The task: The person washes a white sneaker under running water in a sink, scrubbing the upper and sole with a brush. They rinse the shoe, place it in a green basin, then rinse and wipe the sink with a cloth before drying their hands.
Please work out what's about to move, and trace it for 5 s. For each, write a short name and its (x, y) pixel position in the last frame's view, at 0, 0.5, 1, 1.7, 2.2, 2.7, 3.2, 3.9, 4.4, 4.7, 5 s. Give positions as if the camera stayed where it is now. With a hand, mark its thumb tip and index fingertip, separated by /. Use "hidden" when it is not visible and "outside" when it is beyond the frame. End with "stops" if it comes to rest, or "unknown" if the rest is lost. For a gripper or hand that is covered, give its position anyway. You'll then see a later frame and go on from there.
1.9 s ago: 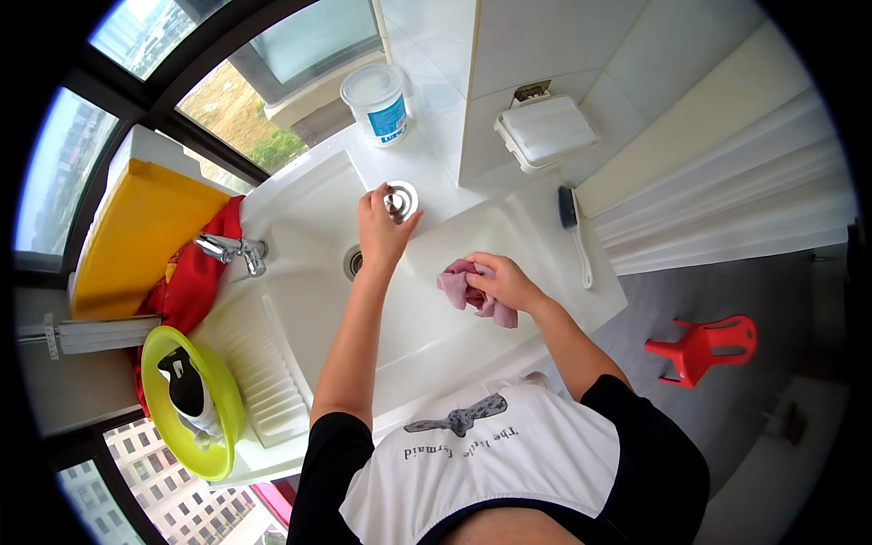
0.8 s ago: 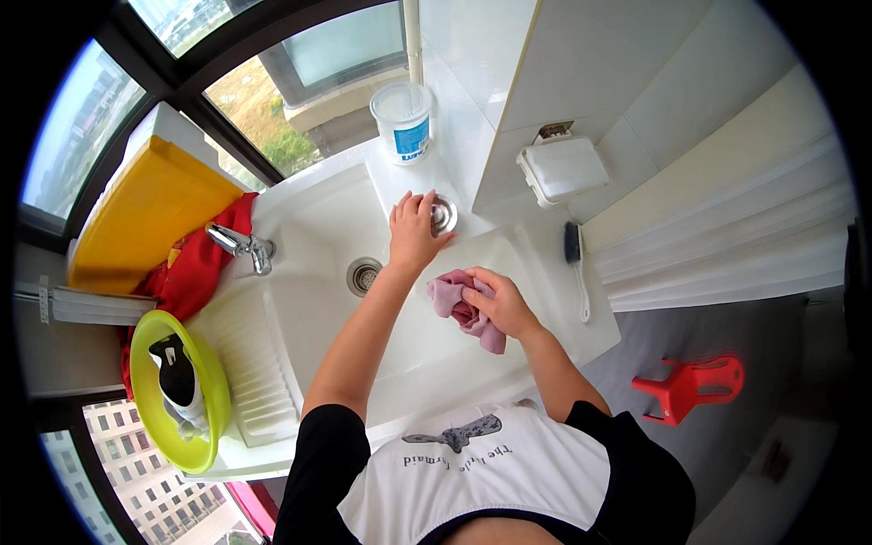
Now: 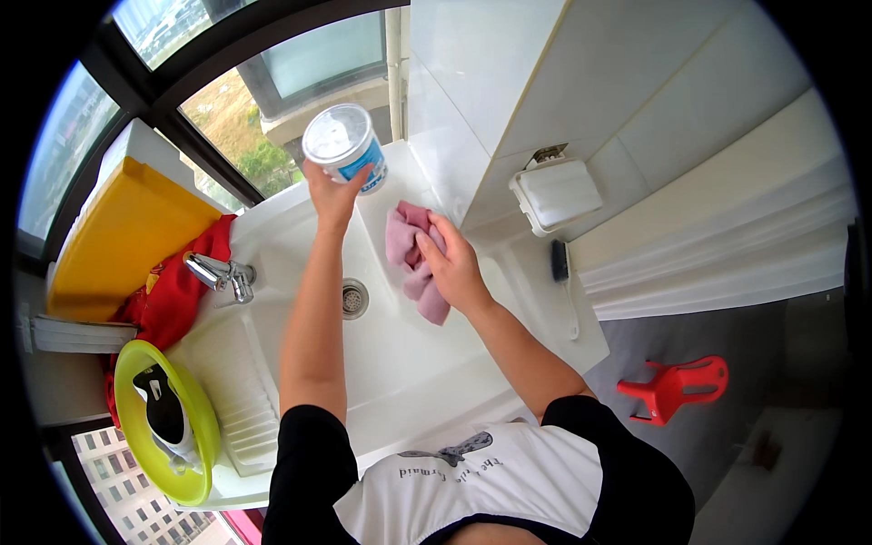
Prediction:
pink cleaning cloth: (413, 256) (397, 149) (328, 164) (239, 245) (320, 201) (394, 287) (426, 374) (442, 303) (467, 303) (395, 273) (417, 295)
round metal drain stopper: (434, 237) (434, 237) (434, 237) (434, 237) (434, 237) (434, 237) (434, 237) (434, 237) (405, 230) (404, 267) (404, 298)
white plastic tub with blue label: (346, 150) (297, 275) (291, 301) (275, 327) (272, 331) (279, 344) (337, 206) (399, 151) stops
left hand: (370, 169)/(325, 145) (336, 292)/(274, 273) (329, 316)/(268, 305) (312, 339)/(257, 333) (312, 341)/(256, 334) (321, 353)/(264, 342) (365, 224)/(320, 195) (422, 222)/(394, 179) (409, 238)/(403, 216) (386, 270)/(414, 258) (388, 284)/(414, 272)
right hand: (420, 236)/(423, 214) (370, 174)/(400, 153) (318, 197)/(323, 168) (265, 261)/(252, 258) (343, 222)/(340, 209) (398, 287)/(384, 258) (425, 359)/(439, 355) (441, 288)/(452, 286) (468, 281)/(476, 281) (403, 273)/(400, 257) (416, 280)/(420, 275)

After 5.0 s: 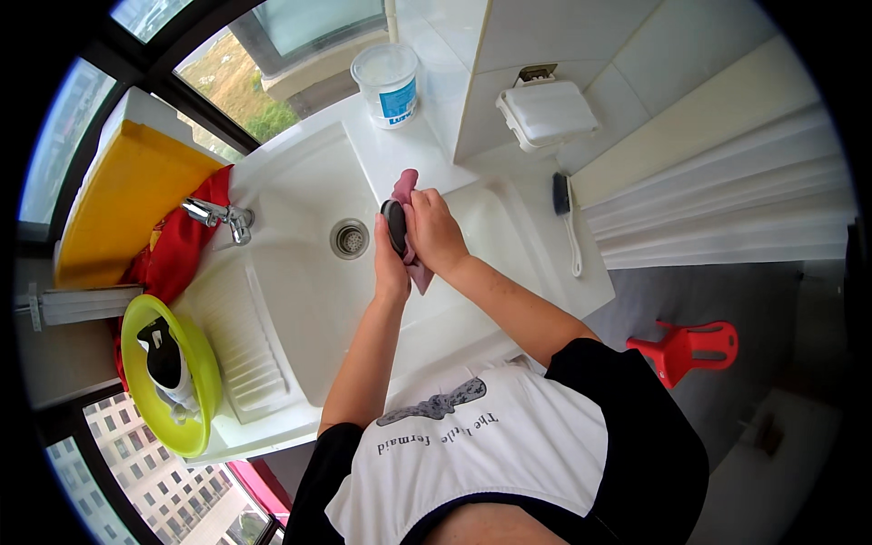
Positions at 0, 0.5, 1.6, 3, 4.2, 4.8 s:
pink cleaning cloth: (410, 225) (411, 151) (334, 286) (253, 296) (302, 352) (341, 367)
round metal drain stopper: (395, 228) (358, 220) (422, 156) stops
left hand: (379, 214)/(407, 203) (344, 210)/(349, 196) (324, 287)/(304, 274) (296, 346)/(267, 336) (304, 336)/(344, 336) (333, 361)/(352, 352)
right hand: (407, 210)/(413, 206) (395, 172)/(414, 147) (335, 288)/(333, 287) (280, 319)/(262, 307) (304, 364)/(314, 351) (326, 342)/(319, 337)

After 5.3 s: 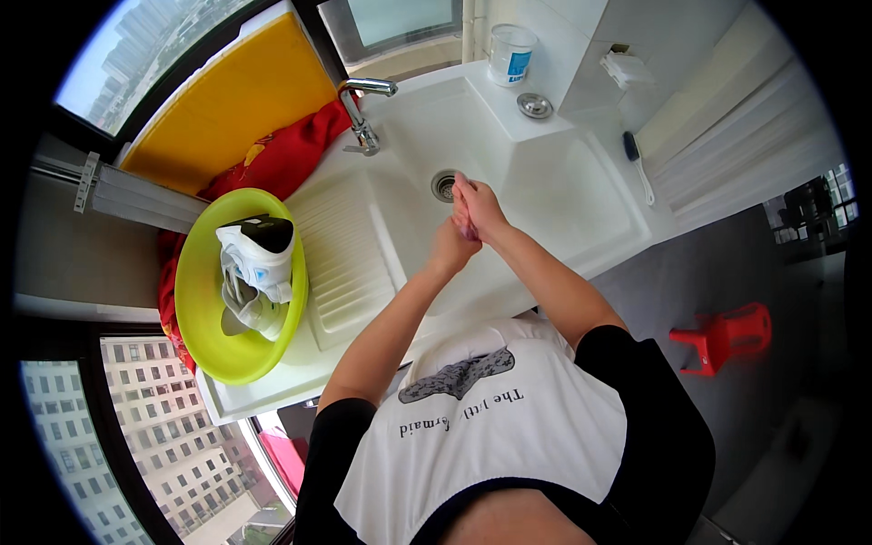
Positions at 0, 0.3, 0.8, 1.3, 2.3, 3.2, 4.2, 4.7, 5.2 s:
pink cleaning cloth: (469, 228) (462, 195) (461, 224) (446, 233) (476, 228) (474, 217) (449, 343) (457, 426) (422, 445)
left hand: (479, 240)/(466, 232) (470, 213)/(455, 210) (466, 230)/(476, 236) (468, 240)/(460, 241) (482, 231)/(475, 240) (500, 228)/(467, 215) (435, 327)/(420, 302) (414, 406)/(404, 387) (379, 439)/(389, 411)
right hand: (459, 174)/(460, 198) (466, 160)/(460, 179) (452, 175)/(433, 190) (433, 179)/(443, 213) (483, 219)/(480, 216) (474, 210)/(454, 222) (440, 328)/(411, 317) (390, 440)/(374, 440) (426, 449)/(395, 444)

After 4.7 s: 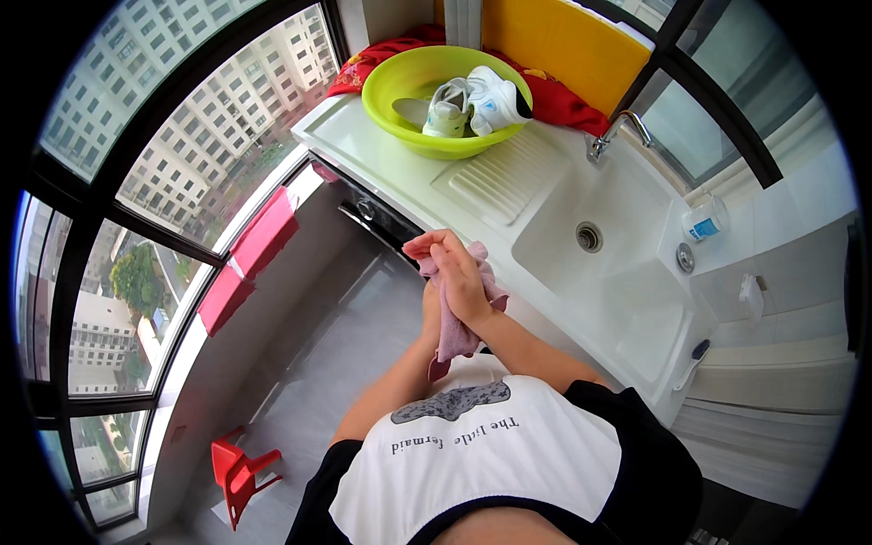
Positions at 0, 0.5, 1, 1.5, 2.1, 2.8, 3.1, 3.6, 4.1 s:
pink cleaning cloth: (458, 313) (417, 296) (381, 307) (335, 287) (328, 319) (268, 365) (266, 343) (255, 375) (253, 405)
left hand: (452, 269)/(456, 258) (401, 256)/(431, 254) (372, 270)/(407, 247) (377, 325)/(365, 291) (308, 326)/(301, 306) (258, 369)/(255, 358) (254, 349)/(253, 338) (246, 379)/(245, 369) (244, 408)/(241, 398)
right hand: (434, 249)/(421, 239) (420, 298)/(412, 267) (391, 298)/(358, 294) (387, 278)/(357, 294) (313, 333)/(319, 335) (387, 282)/(397, 284) (347, 266)/(356, 265) (301, 315)/(308, 310) (294, 342)/(298, 337)

